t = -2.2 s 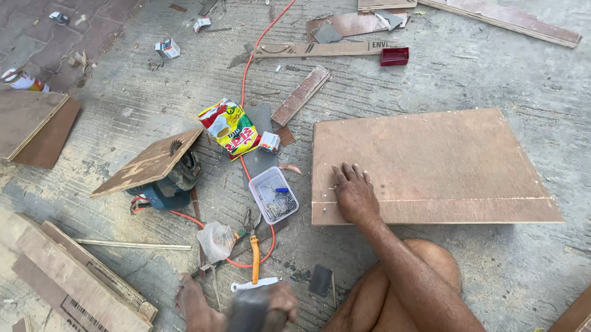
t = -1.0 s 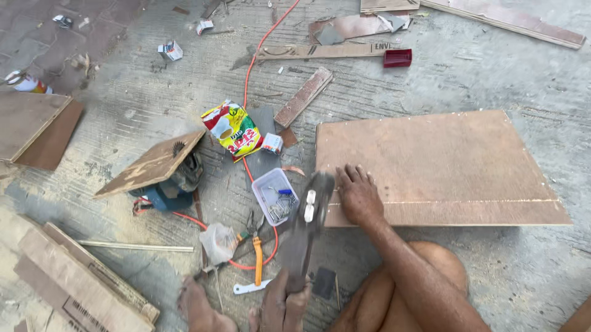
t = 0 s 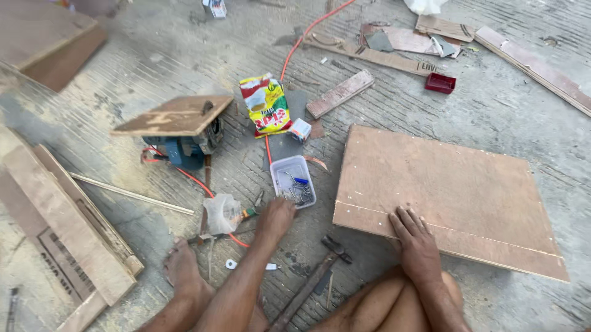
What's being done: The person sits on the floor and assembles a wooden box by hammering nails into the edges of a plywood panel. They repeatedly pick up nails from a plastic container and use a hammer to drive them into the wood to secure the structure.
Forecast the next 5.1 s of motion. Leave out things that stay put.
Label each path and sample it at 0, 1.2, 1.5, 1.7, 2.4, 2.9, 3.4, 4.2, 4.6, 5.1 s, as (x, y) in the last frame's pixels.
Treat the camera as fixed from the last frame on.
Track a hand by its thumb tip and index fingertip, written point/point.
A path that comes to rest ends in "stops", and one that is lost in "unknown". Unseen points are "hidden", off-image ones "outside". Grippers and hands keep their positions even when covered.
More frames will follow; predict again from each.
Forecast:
claw hammer with dark handle: (311, 284) (311, 284) (311, 284) (311, 284) (311, 261) (311, 260) (308, 260) (476, 282) (531, 279) (495, 253)
plywood box with slanted end: (443, 198) (427, 168) stops
small metal nail: hidden (336, 232) (345, 244) (382, 244) (512, 247) (505, 243) (503, 242) (500, 245) stops
left hand: (293, 205)/(288, 207) (331, 233)/(333, 223) (337, 251)/(343, 233) (338, 256)/(348, 240) (301, 272)/(295, 252) (304, 269)/(297, 253) (302, 272)/(293, 257) (447, 297)/(435, 278) (491, 291)/(470, 265) (453, 268)/(440, 248)
right hand: (392, 235)/(392, 211) (337, 241)/(337, 231) (351, 251)/(352, 244) (358, 261)/(353, 255) (514, 251)/(515, 247) (509, 250)/(508, 246) (506, 249)/(506, 246) (501, 250)/(500, 246) stops

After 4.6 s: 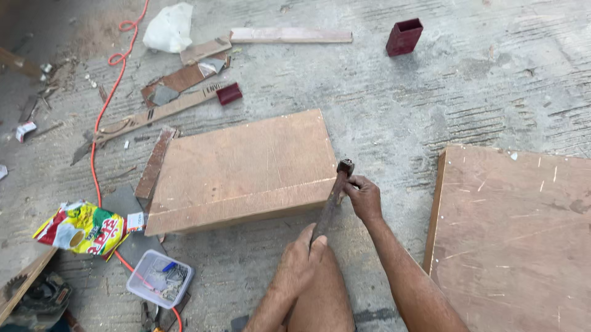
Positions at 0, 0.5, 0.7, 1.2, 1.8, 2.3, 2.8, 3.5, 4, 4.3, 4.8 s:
claw hammer with dark handle: (328, 210) (305, 208) (295, 222) (295, 219) (296, 211) (319, 201) (323, 192) (321, 208) (321, 202) (306, 218) (320, 200)
left hand: (324, 237)/(313, 223) (300, 237)/(293, 226) (289, 243)/(286, 237) (287, 247)/(276, 239) (288, 241)/(278, 231) (308, 226)/(299, 215) (307, 228)/(304, 215) (307, 231)/(301, 219) (310, 228)/(303, 230) (305, 236)/(301, 230) (308, 228)/(301, 221)
right hand: (345, 183)/(345, 180) (343, 182)/(343, 179) (336, 191)/(353, 174) (330, 196)/(344, 183) (311, 195)/(340, 185) (312, 194)/(344, 186) (316, 193)/(342, 186) (318, 195)/(330, 190) (313, 197)/(335, 189) (310, 196)/(336, 185) (315, 191)/(340, 185)

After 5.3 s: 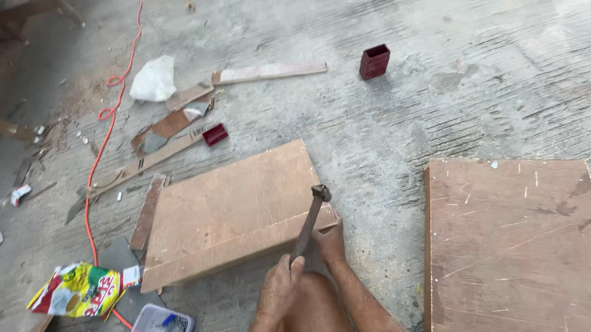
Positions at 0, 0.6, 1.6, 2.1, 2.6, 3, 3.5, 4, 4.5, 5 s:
claw hammer with dark handle: (308, 226) (272, 285) (314, 233) (315, 234) (277, 295) outside stops
left hand: (303, 253)/(295, 258) (265, 322)/(258, 318) (303, 273)/(296, 260) (305, 270)/(296, 260) (263, 330)/outside outside (195, 314)/(200, 310) (192, 322)/(196, 311) (182, 327)/(179, 311) (240, 329)/(240, 316)
right hand: (305, 222)/(328, 207) (306, 219)/(317, 204) (305, 229)/(331, 219) (308, 231)/(339, 223) (314, 223)/(328, 210) (316, 215)/(337, 199) (291, 243)/(288, 212) (286, 237)/(283, 214) (287, 233)/(282, 210) (254, 318)/(249, 309)

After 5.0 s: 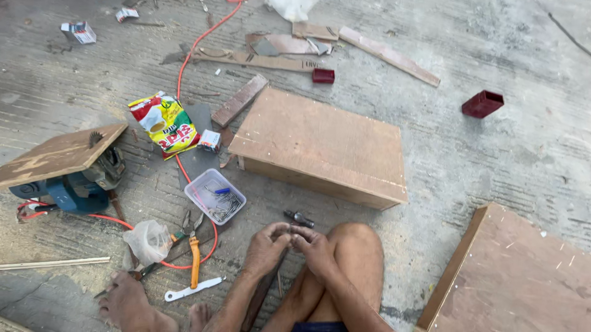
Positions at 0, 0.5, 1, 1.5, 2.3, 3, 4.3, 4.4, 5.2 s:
claw hammer with dark handle: (274, 267) (274, 267) (281, 250) (281, 251) (297, 201) (290, 185) (314, 156) (296, 185) (244, 101)
small metal nail: (290, 231) (299, 239) (315, 169) (316, 167) (314, 170) (311, 168) (305, 175) stops
left hand: (286, 236)/(287, 228) (298, 244)/(294, 236) (272, 280)/(267, 264) (271, 287)/(266, 261) (289, 248)/(278, 222) (285, 214)/(276, 202) (296, 194)/(285, 174) (281, 212)/(275, 204) (249, 200)/(257, 184)
right hand: (296, 236)/(291, 228) (301, 240)/(299, 237) (317, 168)/(315, 168) (317, 167)/(317, 166) (313, 172)/(315, 172) (311, 170)/(313, 170) (327, 193)/(334, 160) (331, 189)/(334, 156) (331, 189)/(335, 160)

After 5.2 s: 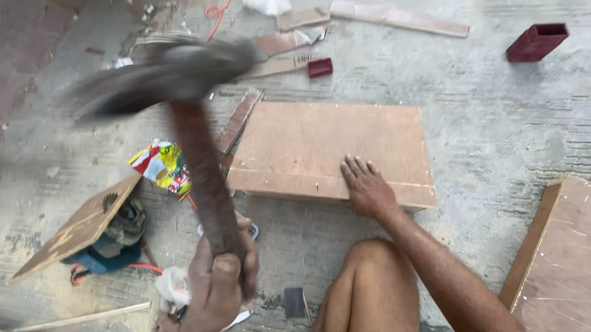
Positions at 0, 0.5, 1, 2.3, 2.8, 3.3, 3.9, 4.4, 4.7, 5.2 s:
claw hammer with dark handle: (199, 157) hidden (166, 177) (229, 214) (286, 275) (261, 288) (261, 288) (261, 288) (261, 288) (291, 289)
small metal nail: hidden hidden hidden hidden hidden hidden hidden (315, 260) (317, 262) (397, 181)
left hand: (230, 261)/(242, 236) (235, 251)/(251, 232) (237, 253)/(251, 238) (270, 248)/(272, 247) (300, 285)/(298, 298) (243, 239)/(244, 239) (239, 227)/(239, 226) (306, 265)/(307, 259) (314, 264)/(311, 257) (298, 294)/(288, 274)
right hand: (348, 198)/(346, 164) (344, 201)/(346, 165) (346, 200)/(346, 164) (357, 192)/(345, 163) (349, 199)/(346, 161) (349, 201)/(349, 160) (345, 197)/(346, 173) (315, 267)/(311, 250) (324, 267)/(319, 261) (396, 188)/(396, 185)

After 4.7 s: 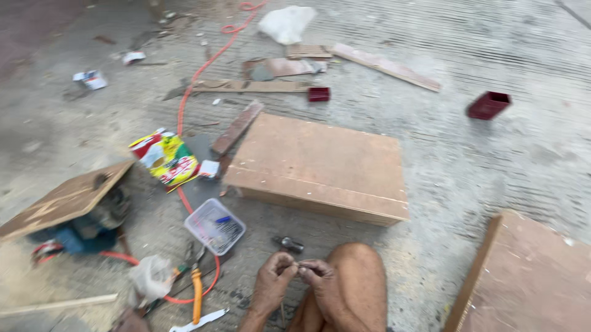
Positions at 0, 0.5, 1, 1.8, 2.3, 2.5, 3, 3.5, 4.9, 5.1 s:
claw hammer with dark handle: (284, 251) (283, 273) (281, 273) (278, 273) (310, 261) (370, 231) (400, 207) (390, 208) (453, 154) (445, 191)
small metal nail: (298, 265) (377, 199) (368, 203) (361, 202) (358, 203) (358, 203) (358, 204) (357, 203) stops
left hand: (296, 266)/(293, 260) (274, 298)/(265, 278) (264, 314)/(256, 287) (261, 320)/(252, 300) (287, 306)/(283, 288) (320, 285)/(311, 258) (339, 251)/(327, 235) (335, 249)/(329, 239) (332, 224)/(330, 204) (342, 231)/(331, 217)
right hand: (303, 271)/(300, 265) (375, 205)/(375, 203) (368, 207)/(369, 206) (360, 206)/(362, 204) (358, 206)/(361, 203) (358, 207)/(360, 204) (356, 207)/(360, 205) (357, 208)/(360, 206) (370, 224)/(381, 192) (371, 225)/(381, 194)

